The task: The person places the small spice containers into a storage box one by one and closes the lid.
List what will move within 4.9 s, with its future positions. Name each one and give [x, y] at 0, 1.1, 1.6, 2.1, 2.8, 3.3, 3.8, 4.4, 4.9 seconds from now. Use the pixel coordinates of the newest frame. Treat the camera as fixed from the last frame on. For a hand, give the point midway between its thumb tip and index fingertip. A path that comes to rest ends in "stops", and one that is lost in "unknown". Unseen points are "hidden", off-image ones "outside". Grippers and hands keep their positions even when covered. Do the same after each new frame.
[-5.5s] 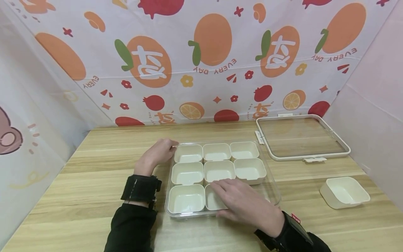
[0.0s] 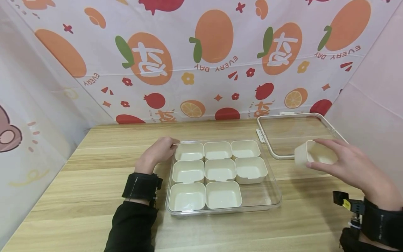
small cream spice container: [316, 157] [295, 159] [286, 162] [274, 169] [260, 183] [258, 189] stops
right hand: [301, 153] [280, 156] [271, 161] [258, 168] [243, 181] [238, 187] [235, 192] stops

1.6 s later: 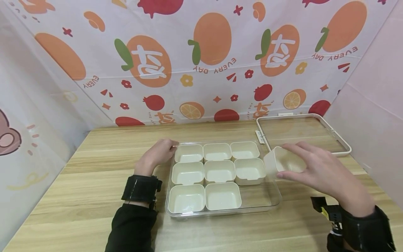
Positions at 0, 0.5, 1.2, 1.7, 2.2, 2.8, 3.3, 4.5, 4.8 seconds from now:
small cream spice container: [285, 163] [273, 170] [259, 184] [257, 190] stops
right hand: [270, 162] [257, 169] [242, 182] [238, 189] [234, 194] stops

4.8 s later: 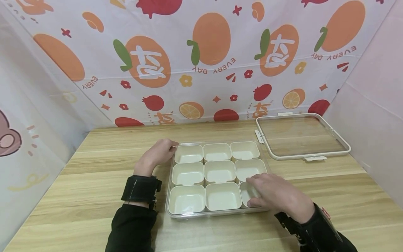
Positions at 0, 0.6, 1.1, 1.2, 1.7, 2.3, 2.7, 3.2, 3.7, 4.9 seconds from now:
right hand: [237, 194] [247, 160] [281, 136] [290, 135] [310, 139] [308, 153] [307, 156] [311, 154] [311, 153] [307, 145]

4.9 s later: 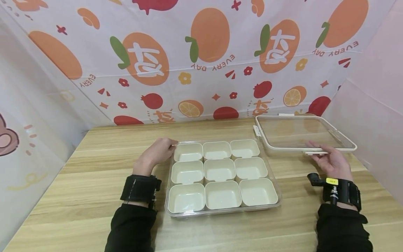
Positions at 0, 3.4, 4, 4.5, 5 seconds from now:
clear lid with white rim and latches: [303, 133] hidden [270, 107] [257, 112] [252, 113]
left hand: [166, 148] [164, 117] [180, 122] [190, 125] [191, 130]

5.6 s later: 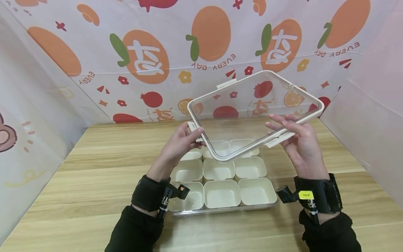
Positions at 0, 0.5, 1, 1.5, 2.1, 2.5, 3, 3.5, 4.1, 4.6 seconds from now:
clear lid with white rim and latches: [253, 113] [244, 117] [237, 122] [238, 124] [240, 131] [235, 141] [229, 157] [225, 161] [222, 166] [221, 169]
left hand: [190, 130] [177, 129] [170, 129] [170, 130] [169, 140] [164, 140] [160, 153] [159, 155] [158, 157] [159, 160]
right hand: [276, 117] [289, 112] [285, 114] [285, 117] [284, 123] [277, 136] [273, 153] [271, 159] [268, 164] [265, 167]

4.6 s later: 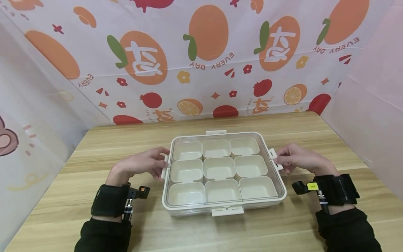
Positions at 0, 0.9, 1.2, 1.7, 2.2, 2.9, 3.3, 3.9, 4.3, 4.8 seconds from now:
left hand: [159, 161] [159, 162] [160, 157] [161, 157] [165, 157] [173, 158] [173, 158] [172, 153] [222, 206] [228, 214]
right hand: [266, 166] [264, 167] [262, 160] [261, 158] [260, 150] [256, 159] [256, 160] [255, 150] [251, 153] [243, 146]

